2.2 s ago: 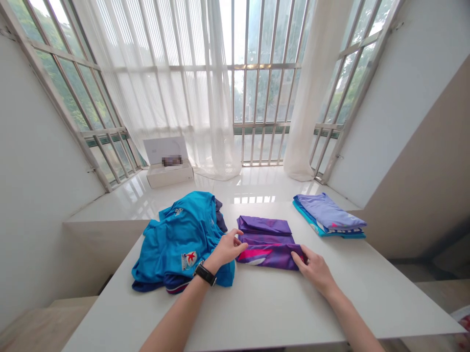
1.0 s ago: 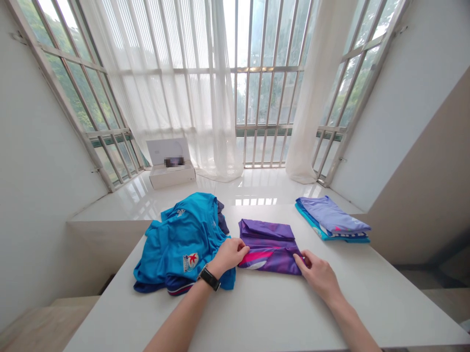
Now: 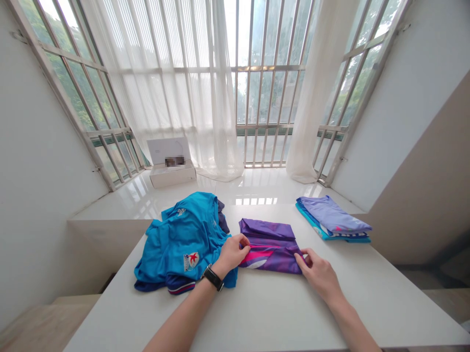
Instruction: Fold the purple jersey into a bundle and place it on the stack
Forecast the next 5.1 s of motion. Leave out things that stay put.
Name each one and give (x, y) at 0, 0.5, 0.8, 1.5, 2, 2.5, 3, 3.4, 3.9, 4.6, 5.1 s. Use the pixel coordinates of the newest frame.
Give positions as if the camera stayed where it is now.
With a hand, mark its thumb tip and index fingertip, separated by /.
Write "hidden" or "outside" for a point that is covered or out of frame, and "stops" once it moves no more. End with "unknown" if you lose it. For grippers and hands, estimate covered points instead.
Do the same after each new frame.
purple jersey: (270, 246) (271, 246) (271, 246) (274, 259) (280, 260) (274, 263) (274, 262) (274, 263) stops
left hand: (248, 247)/(249, 246) (246, 248)/(249, 249) (252, 246)/(253, 247) (268, 277)/(263, 261) (252, 261)/(254, 251) (256, 266)/(252, 260) (252, 254)/(248, 257) (246, 248)/(248, 239) (245, 249)/(252, 241) (246, 240)/(248, 240) (248, 247)/(249, 247)
right hand: (296, 255)/(299, 258) (298, 255)/(299, 250) (297, 256)/(297, 260) (281, 277)/(277, 273) (274, 288)/(271, 284) (287, 269)/(281, 262) (286, 262)/(291, 267) (286, 251)/(284, 249) (283, 251)/(280, 248) (286, 249)/(277, 244) (292, 253)/(287, 254)

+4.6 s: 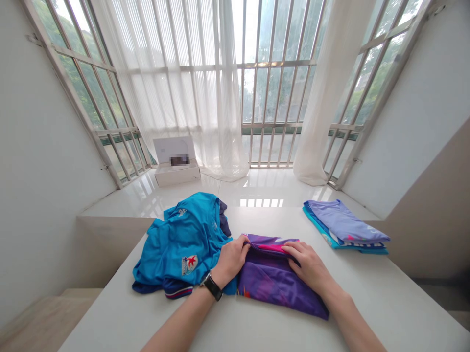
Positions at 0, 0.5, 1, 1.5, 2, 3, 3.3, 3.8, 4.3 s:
purple jersey: (275, 273) (277, 275) (276, 275) (276, 275) (275, 275) (275, 276) (278, 275) (276, 271) (272, 254)
left hand: (247, 245)/(249, 245) (249, 253)/(250, 253) (247, 255)/(249, 255) (245, 257)/(248, 258) (245, 257)/(249, 258) (255, 257)/(253, 255) (264, 274)/(266, 262) (260, 272)/(261, 256) (249, 249)/(240, 250)
right hand: (290, 257)/(280, 250) (297, 262)/(291, 262) (294, 264)/(287, 267) (292, 265)/(286, 267) (292, 268)/(287, 269) (299, 270)/(291, 269) (295, 267)/(289, 264) (266, 277)/(267, 256) (264, 259)/(265, 242)

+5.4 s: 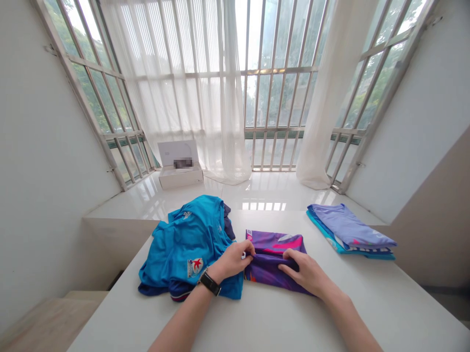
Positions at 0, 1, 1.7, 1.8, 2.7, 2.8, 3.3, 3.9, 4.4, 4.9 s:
purple jersey: (278, 260) (279, 260) (278, 260) (278, 260) (279, 260) (278, 260) (278, 267) (282, 270) (282, 274) (282, 280)
left hand: (250, 257)/(256, 257) (252, 253)/(253, 254) (252, 252)/(250, 254) (252, 252)/(250, 254) (264, 264)/(269, 262) (262, 263)/(268, 263) (268, 274)/(274, 275) (279, 290)/(284, 269) (274, 296)/(284, 276) (285, 284)/(280, 264)
right hand: (281, 264)/(285, 263) (294, 256)/(297, 264) (293, 256)/(299, 263) (293, 256)/(300, 263) (296, 250)/(294, 248) (284, 256)/(280, 251) (285, 256)/(281, 255) (286, 254)/(283, 244) (295, 254)/(285, 246) (295, 258)/(287, 259)

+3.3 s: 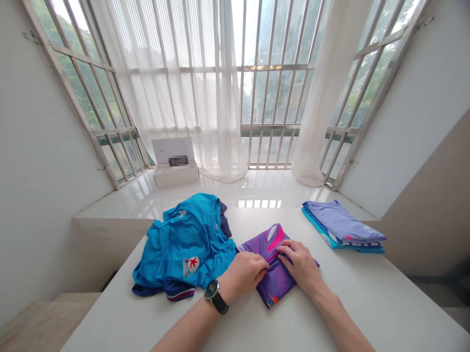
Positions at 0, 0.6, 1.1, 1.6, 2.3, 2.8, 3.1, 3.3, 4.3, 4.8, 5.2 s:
purple jersey: (275, 264) (278, 267) (278, 271) (278, 276) (279, 274) (275, 274) (277, 273) (277, 273) (277, 276) (298, 322) (312, 337)
left hand: (265, 271)/(271, 272) (275, 286)/(281, 266) (271, 292)/(280, 273) (281, 280)/(277, 261) (285, 277)/(287, 258) (273, 267)/(269, 247) (280, 271)/(274, 252) (279, 273)/(276, 254) (282, 277)/(274, 254) outside/(307, 306) (302, 332)/(313, 325)
right hand: (281, 253)/(278, 251) (282, 251)/(279, 241) (291, 251)/(282, 243) (291, 254)/(283, 256) (271, 260)/(269, 242) (278, 259)/(275, 244) (281, 256)/(270, 242) (273, 260)/(267, 246) (279, 267)/(276, 250) (318, 294)/(312, 267) unknown

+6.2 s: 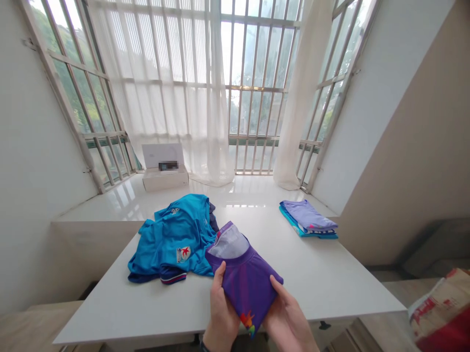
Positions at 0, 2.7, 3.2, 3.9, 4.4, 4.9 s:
purple jersey: (245, 276) (306, 215) (304, 214) (309, 214) stops
teal printed T-shirt: (176, 237) (176, 237) (176, 237) (184, 237) (189, 236) (191, 232)
right hand: (269, 273)/(259, 268) (301, 205)/(309, 205) (297, 213)/(310, 213) (271, 216)/(275, 205) (232, 240)/(224, 241) (239, 237)/(236, 240)

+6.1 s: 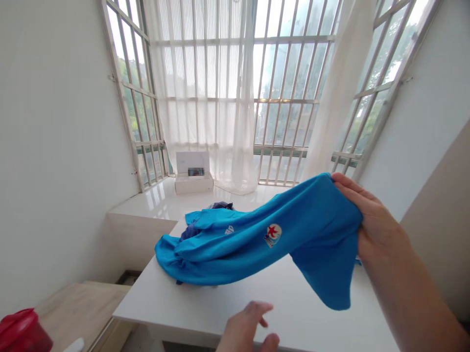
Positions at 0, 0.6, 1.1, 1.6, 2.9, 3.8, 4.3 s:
teal printed T-shirt: (264, 238) (210, 270) (215, 272) (245, 302) (296, 301) (276, 285) (276, 280)
left hand: (270, 334)/(272, 310) (258, 276)/(256, 283) (290, 349)/(276, 326) (210, 306)/(198, 284) (219, 220)/(213, 237) (272, 256)/(263, 240) (270, 255)/(263, 240)
right hand: (332, 181)/(332, 174) (260, 307)/(245, 260) (251, 313)/(241, 301) (312, 276)/(302, 268) (383, 240)/(377, 245) (286, 260)/(292, 246) (287, 260)/(287, 248)

